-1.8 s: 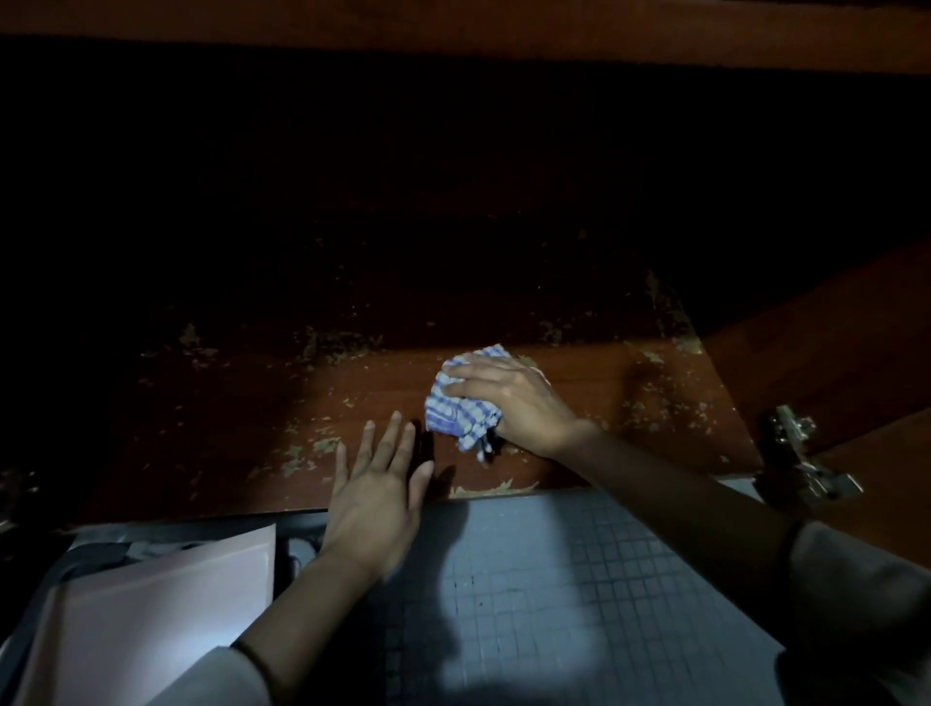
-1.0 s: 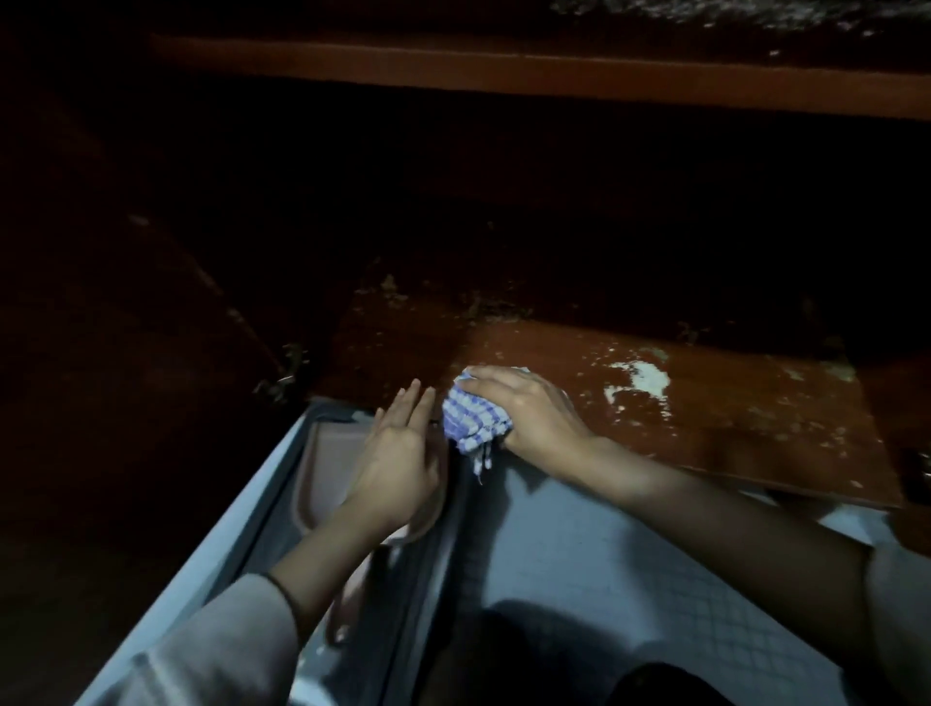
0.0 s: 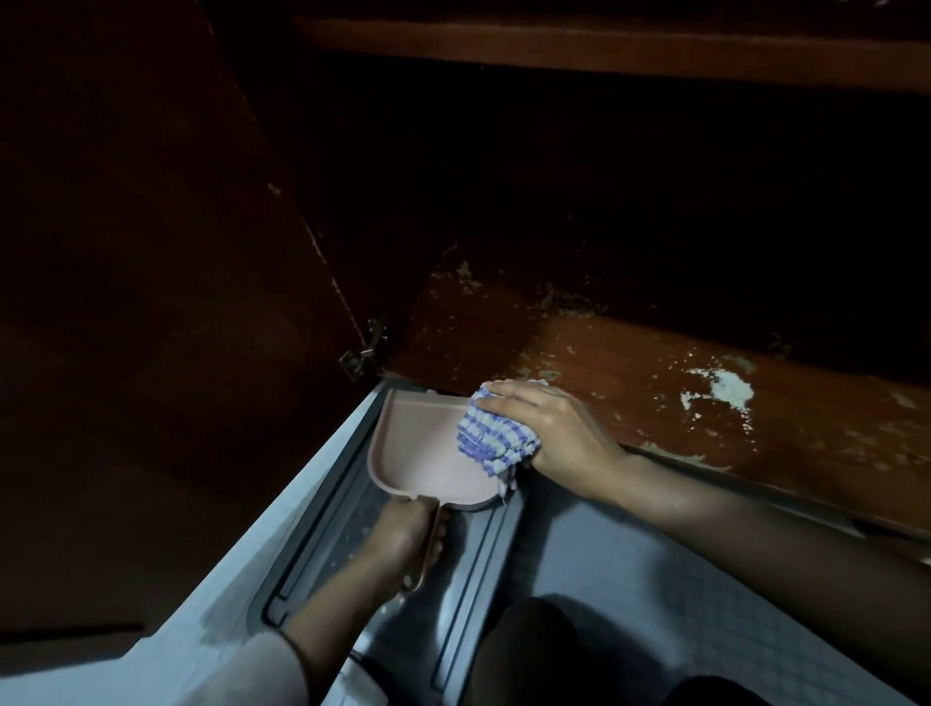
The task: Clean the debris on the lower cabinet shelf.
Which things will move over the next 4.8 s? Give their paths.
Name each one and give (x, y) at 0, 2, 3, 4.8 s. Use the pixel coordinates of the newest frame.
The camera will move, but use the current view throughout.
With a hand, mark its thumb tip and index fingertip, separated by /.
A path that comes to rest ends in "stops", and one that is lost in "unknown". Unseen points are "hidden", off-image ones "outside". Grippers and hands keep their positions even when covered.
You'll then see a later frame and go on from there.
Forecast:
blue and white checked cloth: (499, 431) (753, 384) (697, 473) (699, 398)
pink plastic dustpan: (433, 451) (664, 539) (649, 517) (653, 519)
left hand: (437, 495)/(451, 514) (652, 551)/(646, 564) (653, 532)/(660, 553) (641, 534)/(642, 554)
right hand: (524, 452)/(480, 403) (747, 390)/(756, 388) (704, 484)/(689, 483) (705, 405)/(703, 375)

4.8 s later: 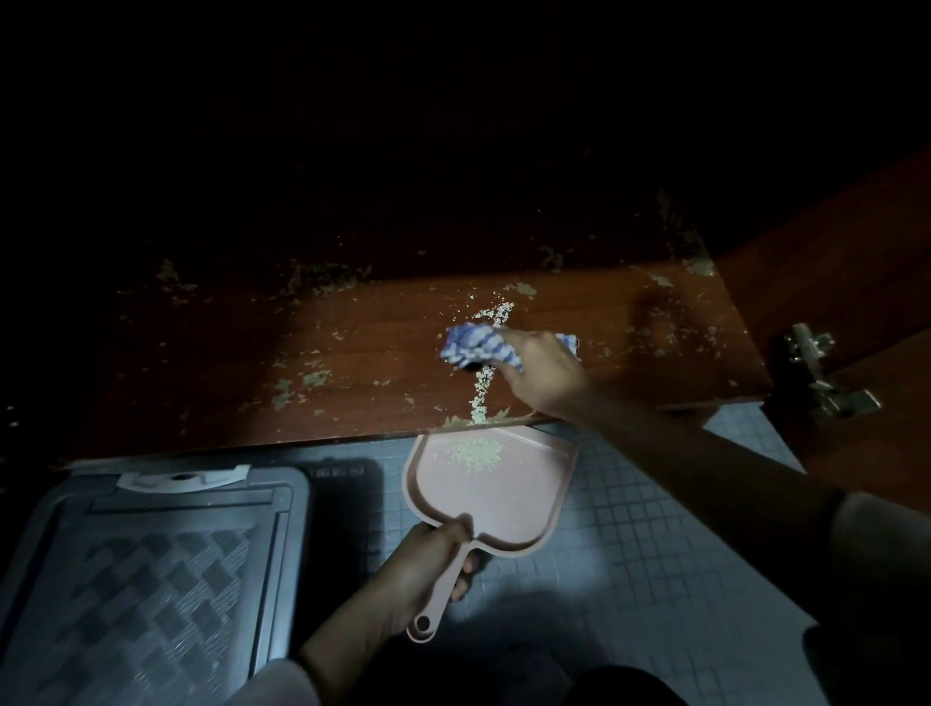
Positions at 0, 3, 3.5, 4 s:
blue and white checked cloth: (487, 346) (452, 478) (488, 419) (525, 359)
pink plastic dustpan: (487, 489) (449, 503) (457, 504) (468, 490)
left hand: (471, 524)/(473, 552) (446, 524)/(451, 541) (450, 528)/(447, 538) (451, 526)/(454, 543)
right hand: (494, 353)/(485, 319) (447, 494)/(447, 468) unknown

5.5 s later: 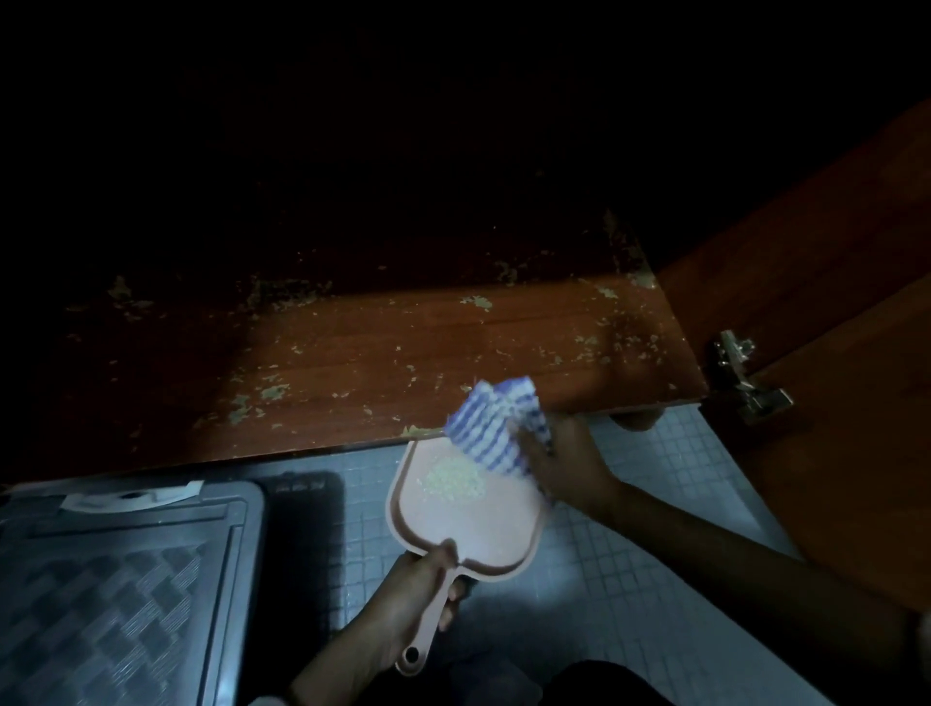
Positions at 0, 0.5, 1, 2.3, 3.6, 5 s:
blue and white checked cloth: hidden (606, 281) (502, 399) (369, 336) (314, 379) (430, 436)
pink plastic dustpan: hidden hidden (488, 483) (415, 494) (401, 496) (406, 504)

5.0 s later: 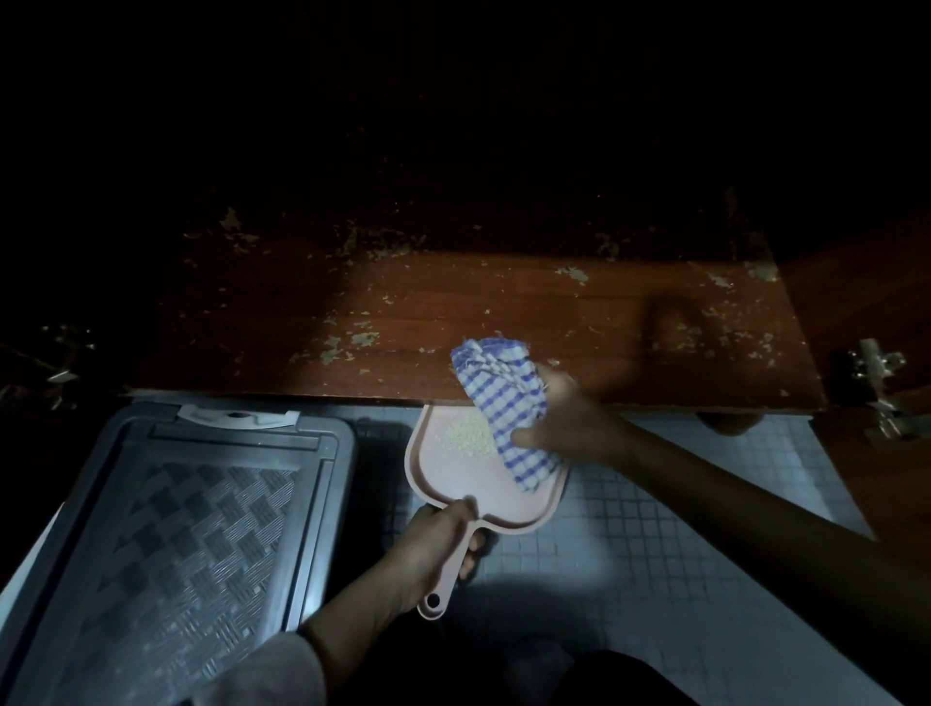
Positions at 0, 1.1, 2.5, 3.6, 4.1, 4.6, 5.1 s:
blue and white checked cloth: (505, 405) (636, 496) (597, 533) stops
pink plastic dustpan: (480, 469) (498, 551) (611, 504) hidden hidden hidden hidden
left hand: (476, 510)/(480, 529) (487, 608)/(491, 647) (555, 529)/(553, 526) unknown
right hand: (500, 439)/(496, 394) (651, 511)/(615, 484) (719, 551)/(740, 474) unknown

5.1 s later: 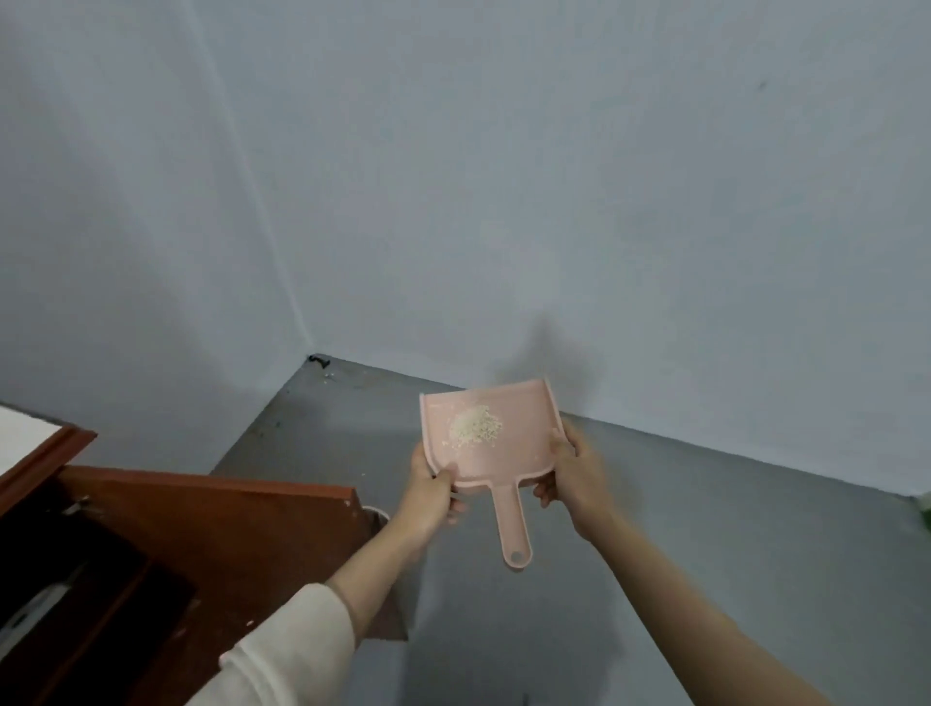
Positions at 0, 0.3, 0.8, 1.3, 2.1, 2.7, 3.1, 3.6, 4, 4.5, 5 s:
pink plastic dustpan: (492, 435) (480, 387) (425, 344) (386, 387) (373, 510) (371, 521) (376, 522) (382, 522) (381, 483) (402, 431) (475, 520)
left hand: (449, 464)/(443, 442) (446, 425)/(433, 406) (401, 378)/(389, 367) (383, 420)/(363, 417) (382, 535)/(370, 531) (367, 552)/(368, 557) (367, 551)/(370, 552) (378, 551)/(381, 554) (385, 510)/(367, 518) (413, 462)/(386, 469) (489, 574)/(458, 582)
right hand: (552, 431)/(540, 419) (526, 369)/(512, 364) (462, 326)/(451, 320) (410, 362)/(399, 362) (376, 480)/(371, 482) (365, 483)/(367, 493) (374, 487)/(382, 495) (376, 487)/(390, 499) (394, 451)/(384, 455) (421, 402)/(408, 405) (492, 479)/(469, 474)

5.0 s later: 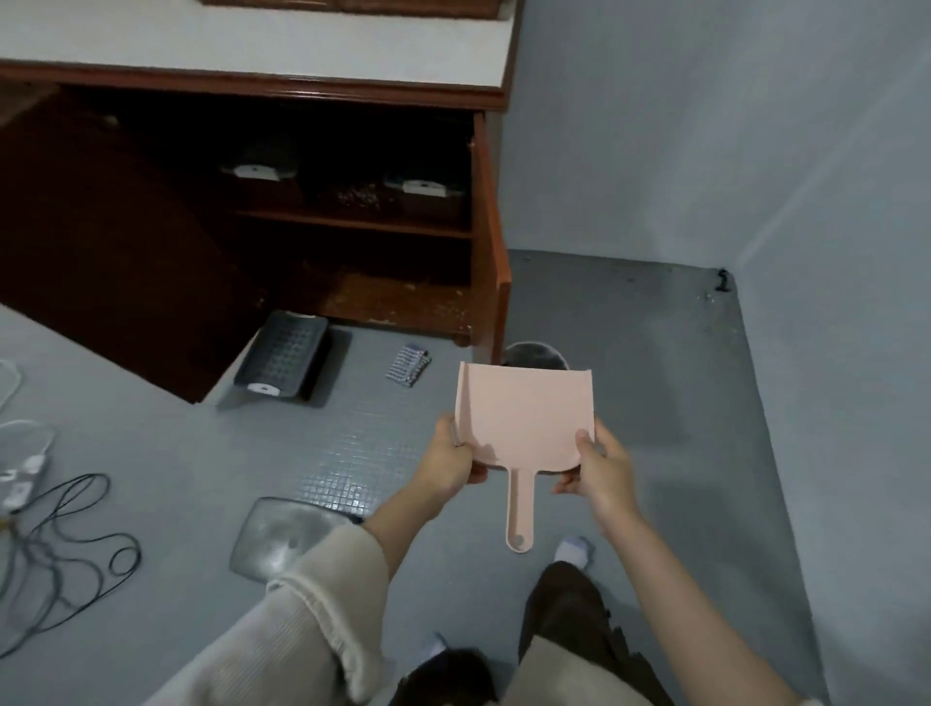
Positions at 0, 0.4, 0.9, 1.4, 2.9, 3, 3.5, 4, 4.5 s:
pink plastic dustpan: (525, 419) (380, 384) (325, 255) (329, 206) (417, 371) (423, 368) (437, 375) stops
left hand: (474, 437)/(466, 412) (318, 403)/(317, 389) (273, 271)/(281, 276) (281, 214)/(288, 213) (393, 366)/(395, 372) (398, 362)/(399, 369) (420, 374)/(414, 375) (414, 362)/(411, 368) (411, 359)/(415, 345)
right hand: (577, 432)/(579, 409) (427, 386)/(435, 364) (364, 251)/(371, 240) (355, 211)/(368, 208) (433, 381)/(439, 379) (438, 380)/(445, 378) (453, 391)/(456, 390) (461, 395)/(465, 394) (407, 370)/(408, 370)

